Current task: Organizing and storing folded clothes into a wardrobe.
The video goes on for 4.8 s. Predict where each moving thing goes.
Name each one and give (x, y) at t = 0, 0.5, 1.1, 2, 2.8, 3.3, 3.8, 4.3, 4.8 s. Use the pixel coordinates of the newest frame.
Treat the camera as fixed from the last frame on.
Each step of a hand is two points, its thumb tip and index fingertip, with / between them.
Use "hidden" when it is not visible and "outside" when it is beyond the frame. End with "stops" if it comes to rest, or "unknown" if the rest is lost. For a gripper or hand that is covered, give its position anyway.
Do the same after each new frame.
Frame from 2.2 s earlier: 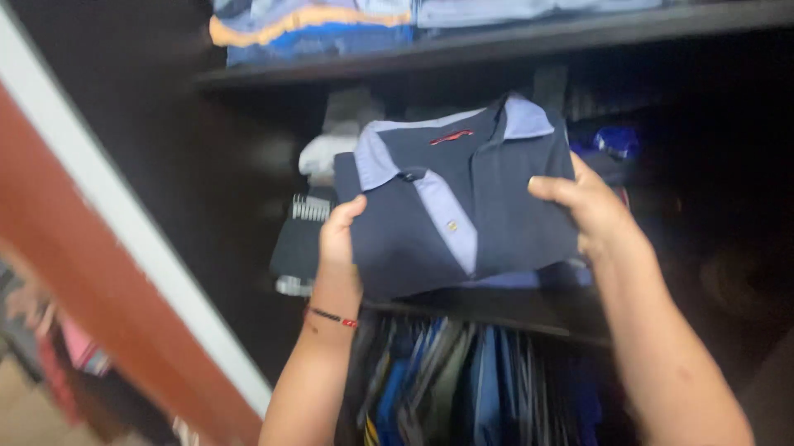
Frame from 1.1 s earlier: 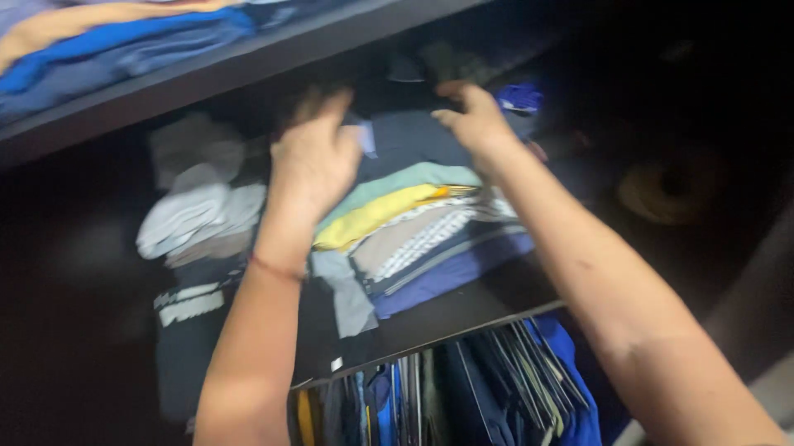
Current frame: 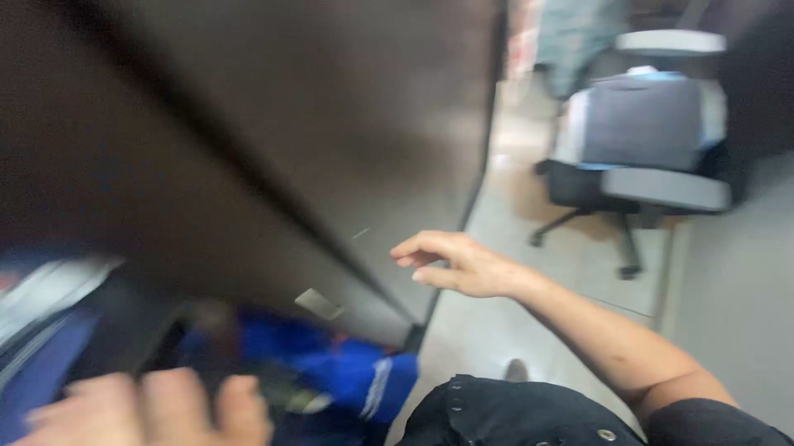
folded gray T-shirt: (641, 124) (641, 124) (641, 124) (638, 124) (655, 64) (607, 56) (470, 222) (381, 400) outside
left hand: (225, 374)/(159, 365) (525, 184)/(523, 167) (612, 94)/(615, 98) (620, 114)/(618, 121) (585, 90)/(603, 107) (510, 117)/(536, 111) (471, 270)/(434, 280) outside outside
right hand: (418, 278)/(396, 254) (592, 175)/(581, 163) (665, 147)/(660, 150) (662, 156)/(664, 169) (689, 55)/(684, 51) (644, 37)/(629, 29) (495, 189)/(473, 179) (341, 283)/(339, 334) (186, 376)/(165, 427)

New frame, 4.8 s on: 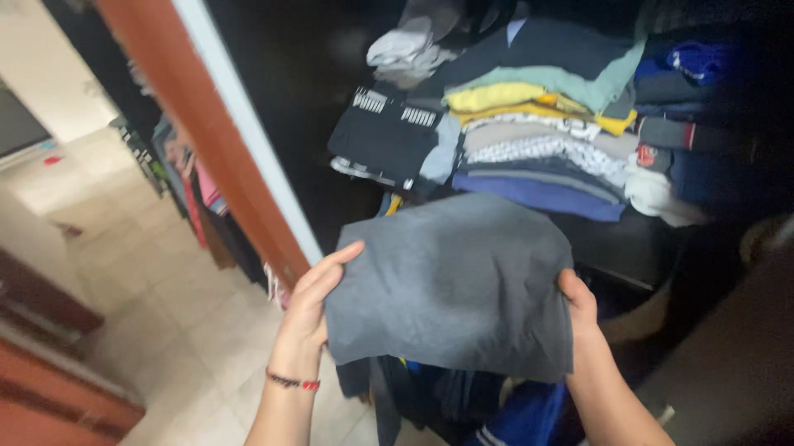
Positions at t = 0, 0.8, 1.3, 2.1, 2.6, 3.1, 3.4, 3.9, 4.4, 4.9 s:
folded gray T-shirt: (453, 287) (553, 89) (621, 55) (627, 45) stops
left hand: (345, 268)/(360, 244) (447, 14)/outside outside (589, 49)/outside (568, 163)/(601, 129) outside outside outside outside outside
right hand: (566, 276)/(520, 264) outside outside (634, 24)/outside (583, 269)/(616, 219) outside outside unknown

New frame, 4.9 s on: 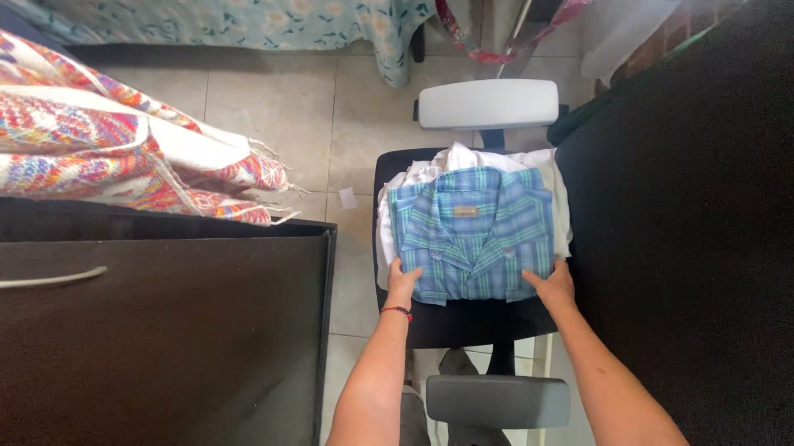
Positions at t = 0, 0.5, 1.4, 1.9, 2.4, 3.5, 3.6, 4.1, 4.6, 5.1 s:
blue plaid shirt: (471, 235) (482, 243) (437, 306) outside outside outside outside outside outside hidden
left hand: (422, 267)/(410, 254) (433, 263)/(425, 267) (345, 315)/(332, 277) outside outside outside outside outside outside unknown
right hand: (523, 274)/(552, 259) (529, 266)/(531, 258) (506, 268)/(492, 247) (361, 431)/(331, 409) unknown

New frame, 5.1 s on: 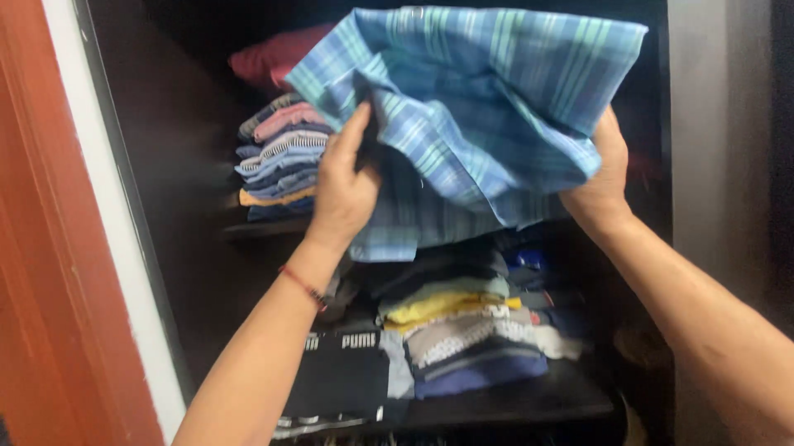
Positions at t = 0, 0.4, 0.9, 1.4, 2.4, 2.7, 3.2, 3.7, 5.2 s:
blue plaid shirt: (465, 130) (459, 38) (441, 23) (447, 21) (448, 22) (452, 31) (452, 31) hidden hidden
left hand: (374, 164)/(364, 108) (405, 90)/(394, 36) (383, 16)/outside (369, 127)/(364, 120) (433, 50)/(412, 28) (441, 131)/(446, 62) (442, 171)/(444, 134) (518, 349)/(531, 308) outside
right hand: (549, 125)/(554, 101) (516, 42)/(531, 2) unknown

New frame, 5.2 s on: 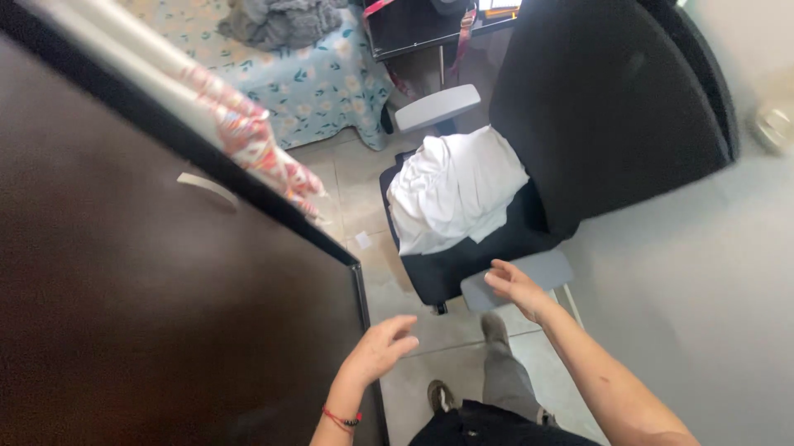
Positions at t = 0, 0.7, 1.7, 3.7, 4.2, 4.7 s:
folded white fitted sheet: (455, 188) (462, 172) (462, 157) outside outside outside
left hand: (414, 342)/(412, 321) (440, 281)/(431, 273) (421, 187)/(400, 190) outside outside outside
right hand: (487, 278)/(492, 262) (498, 176)/(504, 193) (501, 174)/(504, 184) unknown

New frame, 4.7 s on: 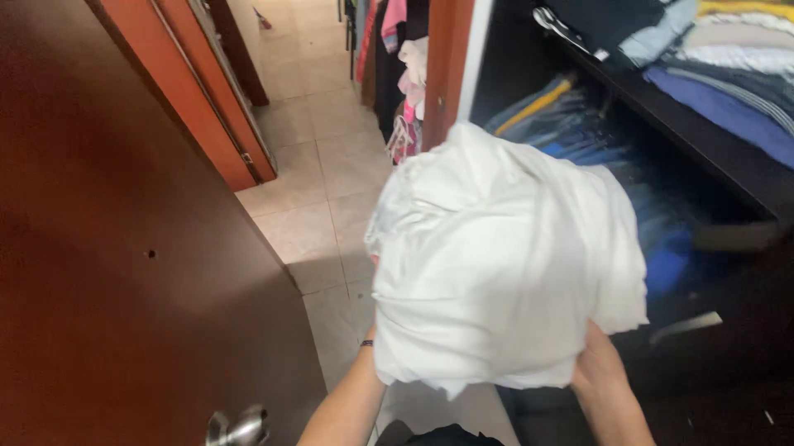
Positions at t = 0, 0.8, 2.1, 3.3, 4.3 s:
folded white fitted sheet: (506, 260) (338, 86) outside outside outside
left hand: (381, 251)/(430, 241) (269, 100)/(303, 102) outside outside outside
right hand: (579, 315)/(555, 302) (383, 95)/(383, 94) outside outside outside

